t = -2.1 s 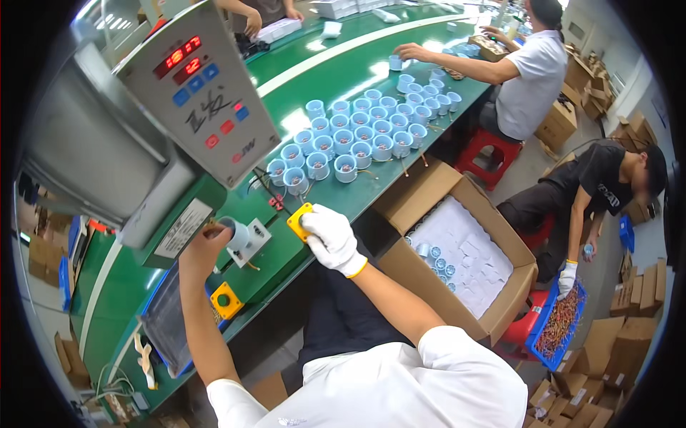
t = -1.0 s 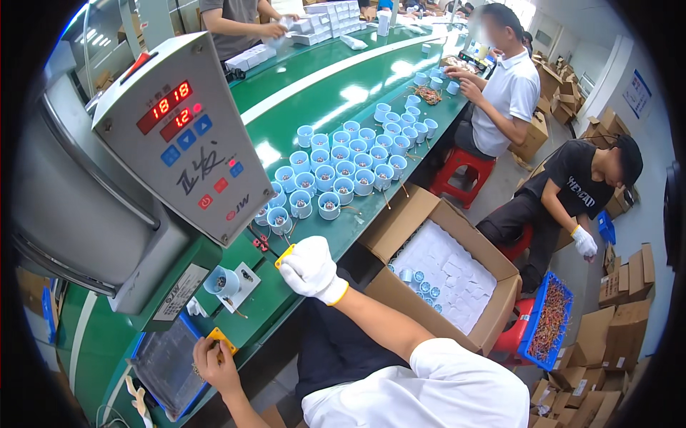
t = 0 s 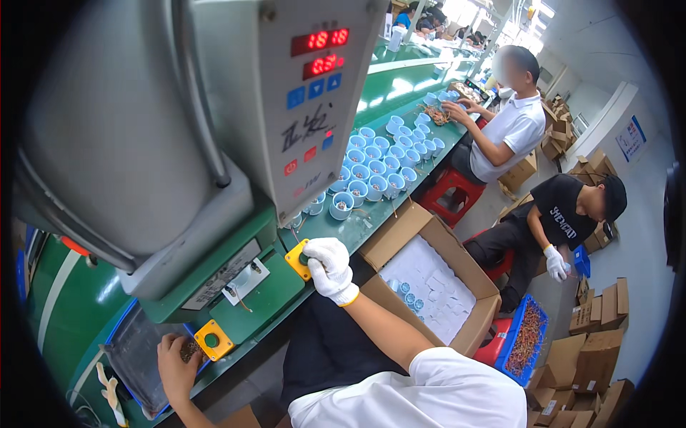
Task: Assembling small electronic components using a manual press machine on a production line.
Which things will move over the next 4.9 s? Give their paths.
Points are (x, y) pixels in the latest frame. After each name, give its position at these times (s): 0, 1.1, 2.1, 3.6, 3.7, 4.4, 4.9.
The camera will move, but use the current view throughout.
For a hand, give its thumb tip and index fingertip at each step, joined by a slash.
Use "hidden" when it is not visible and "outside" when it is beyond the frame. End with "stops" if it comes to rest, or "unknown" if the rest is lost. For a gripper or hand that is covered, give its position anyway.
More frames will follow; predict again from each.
light blue plastic cup housing with wire: (292, 219) hidden (280, 196) (232, 269) stops
left hand: (196, 356)/(186, 343) (199, 343)/(195, 339) (198, 366)/(192, 360) (215, 341)/(212, 338) (208, 341)/(207, 339) (183, 313)/(178, 310) (179, 318)/(174, 316)
right hand: (311, 261)/(306, 250) (324, 147)/(328, 135) (317, 205)/(317, 192) (303, 266)/(302, 256) (287, 272)/(286, 264) (299, 269)/(302, 262) (296, 260)/(299, 246)

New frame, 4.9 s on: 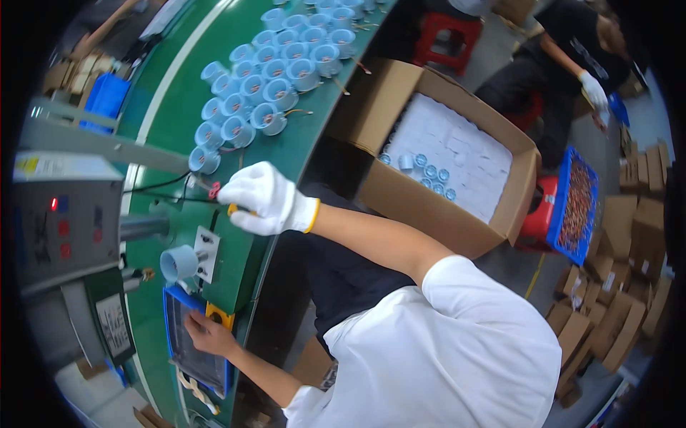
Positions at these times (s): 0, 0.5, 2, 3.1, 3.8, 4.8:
light blue plastic cup housing with wire: (179, 263) (179, 263) (183, 258) (186, 250) (186, 250) (191, 254)
left hand: (192, 310)/(191, 308) (200, 293)/(199, 290) (186, 252)/(183, 249) (198, 343)/(206, 345) (227, 334)/(227, 331) (215, 331)/(213, 331)
right hand: (236, 215)/(227, 200) (245, 197)/(237, 192) (246, 194)/(238, 190) (273, 150)/(260, 140) (280, 149)/(270, 138) (178, 271)/(162, 248)

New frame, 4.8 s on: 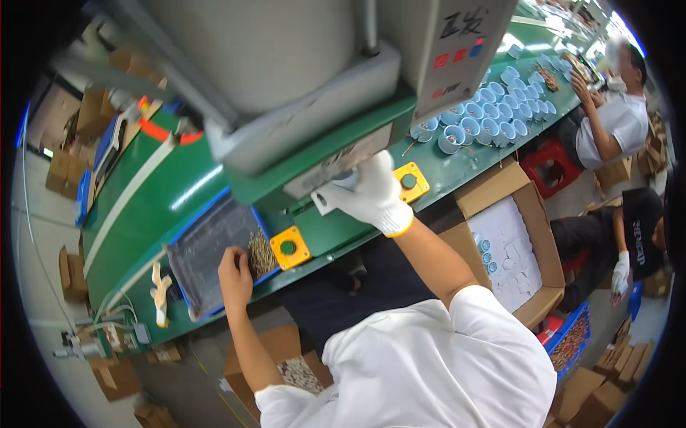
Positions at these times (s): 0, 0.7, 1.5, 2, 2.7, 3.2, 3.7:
left hand: (244, 257)/(243, 256) (251, 256)/(249, 251) (248, 257)/(246, 253) (292, 255)/(291, 254) (298, 242)/(294, 243) (296, 215)/(291, 219) (313, 172)/(307, 156)
right hand: (322, 179)/(331, 149) (404, 111)/(410, 104) (325, 194)/(336, 164) (409, 191)/(408, 178) (428, 165)/(421, 154) (415, 171)/(407, 159) (412, 176)/(407, 165)

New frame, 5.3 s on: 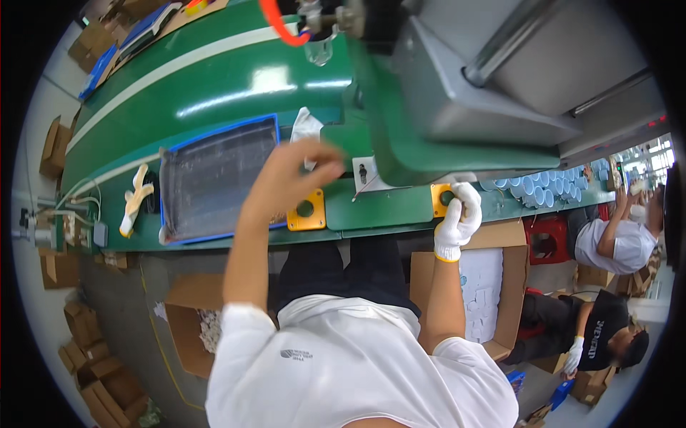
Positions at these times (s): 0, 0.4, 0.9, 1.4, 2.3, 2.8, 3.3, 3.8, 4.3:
light blue plastic cup housing with wire: (399, 161) (399, 161) (399, 161) (399, 161) (461, 166) hidden hidden hidden hidden
light blue plastic cup housing with wire: (494, 176) (494, 176) (494, 176) (494, 176) (494, 176) (483, 183) (470, 191) (390, 177) hidden
left hand: (340, 175)/(336, 162) (314, 217)/(306, 213) (224, 221)/(218, 220) (267, 220)/(262, 216) (251, 208)/(244, 210) (250, 207)/(245, 208) (235, 191)/(235, 192) (242, 198)/(241, 193) (292, 226)/(291, 223)
right hand: (456, 198)/(457, 185) (456, 198)/(454, 193) (464, 202)/(464, 188) (464, 205)/(462, 190) (446, 152)/(477, 138) (463, 98)/(471, 92) (447, 199)/(476, 185) (370, 178)/(400, 147) (444, 207)/(453, 193)

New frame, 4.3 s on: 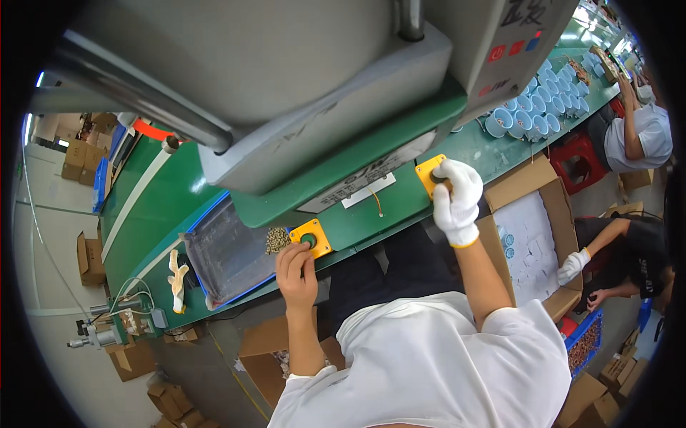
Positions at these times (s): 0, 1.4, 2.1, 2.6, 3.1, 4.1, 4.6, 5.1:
left hand: (310, 255)/(307, 253) (322, 216)/(314, 217) (325, 161)/(318, 150) (316, 239)/(308, 242) (315, 244)/(311, 238) (270, 271)/(266, 266) (280, 248)/(272, 250) (279, 245)/(277, 247)
right hand: (437, 185)/(438, 168) (451, 157)/(442, 147) (445, 157)/(438, 148) (442, 179)/(438, 171) (443, 163)/(437, 160) (451, 154)/(441, 146) (345, 185)/(357, 135) (437, 69)/(439, 49)

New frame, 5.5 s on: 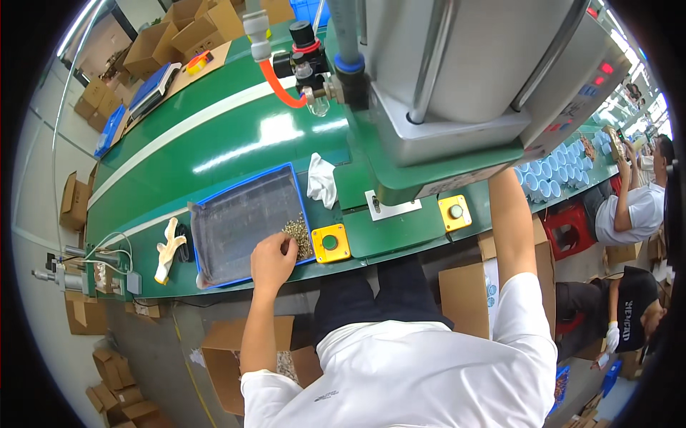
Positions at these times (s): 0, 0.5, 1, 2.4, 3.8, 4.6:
light blue plastic cup housing with wire: hidden hidden (420, 203) hidden hidden (392, 186)
left hand: (293, 240)/(289, 243) (295, 243)/(291, 245) (296, 245)/(293, 240) (327, 254)/(327, 254) (343, 229)/(342, 225) (398, 179)/(389, 162)
right hand: (463, 128)/(465, 114) (478, 162)/(481, 150) (397, 206)/(418, 179) (451, 219)/(454, 208) (456, 216)/(456, 204) (458, 209)/(457, 198)

